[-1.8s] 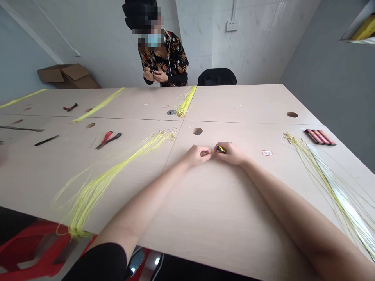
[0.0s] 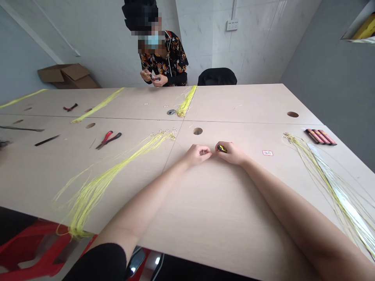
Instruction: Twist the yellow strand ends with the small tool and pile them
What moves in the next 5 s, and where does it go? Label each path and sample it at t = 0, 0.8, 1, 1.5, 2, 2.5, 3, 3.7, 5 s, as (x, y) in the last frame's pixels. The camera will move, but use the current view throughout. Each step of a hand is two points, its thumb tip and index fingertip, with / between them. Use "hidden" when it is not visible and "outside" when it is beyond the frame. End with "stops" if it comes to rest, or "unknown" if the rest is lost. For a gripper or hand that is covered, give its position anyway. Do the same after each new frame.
single thin yellow strand: (213, 152) (213, 153) (213, 153) (213, 153) (213, 152) (213, 153) (213, 153) (213, 152) (210, 145)
left hand: (211, 154)/(208, 158) (212, 155)/(208, 159) (211, 155)/(209, 159) (211, 155)/(208, 159) (211, 154)/(208, 158) (212, 155)/(208, 159) (211, 155)/(209, 159) (211, 155)/(209, 159) (209, 146)/(207, 151)
right hand: (219, 153)/(217, 154) (218, 154)/(216, 154) (218, 153)/(217, 154) (219, 153)/(217, 153) (217, 153)/(216, 152) (218, 153)/(216, 153) (218, 153)/(216, 153) (218, 153)/(216, 153) (216, 139)/(219, 151)

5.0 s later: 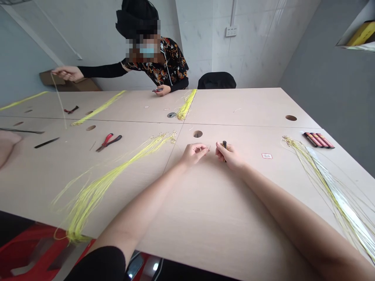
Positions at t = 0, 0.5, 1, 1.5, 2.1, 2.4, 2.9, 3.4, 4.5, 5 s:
small black and yellow tool: (224, 148) (220, 151) (217, 155) stops
right hand: (216, 142)/(219, 154) (208, 152)/(219, 157) (207, 153)/(216, 159) (210, 148)/(216, 159) (213, 148)/(219, 158) stops

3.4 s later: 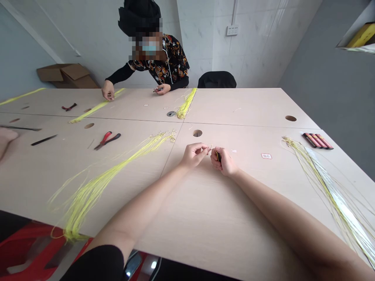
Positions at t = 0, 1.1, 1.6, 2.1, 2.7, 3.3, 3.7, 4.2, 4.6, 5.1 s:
small black and yellow tool: (218, 156) (218, 155) (217, 155) (220, 151) (227, 148) stops
right hand: (214, 148)/(217, 159) (213, 151)/(217, 158) (213, 149)/(217, 157) (211, 153)/(218, 158) (216, 145)/(216, 147) (213, 145)/(214, 149) stops

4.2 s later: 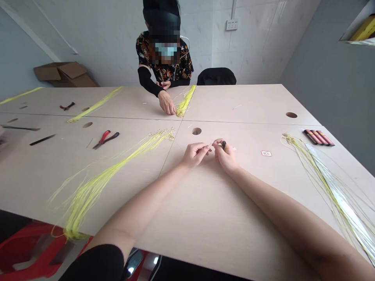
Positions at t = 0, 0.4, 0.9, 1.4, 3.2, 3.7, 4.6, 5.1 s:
small black and yellow tool: (224, 145) (224, 145) (224, 145) (233, 141) hidden hidden hidden (297, 135)
single thin yellow strand: (211, 147) (211, 147) (211, 147) (218, 151) hidden hidden hidden (296, 151)
left hand: (210, 146)/(210, 153) (210, 147)/(210, 153) (209, 148)/(210, 154) (210, 156)/(213, 156) (209, 157)/(211, 159) stops
right hand: (214, 143)/(214, 147) (213, 143)/(214, 147) (214, 143)/(215, 148) (223, 140)/(225, 142) unknown

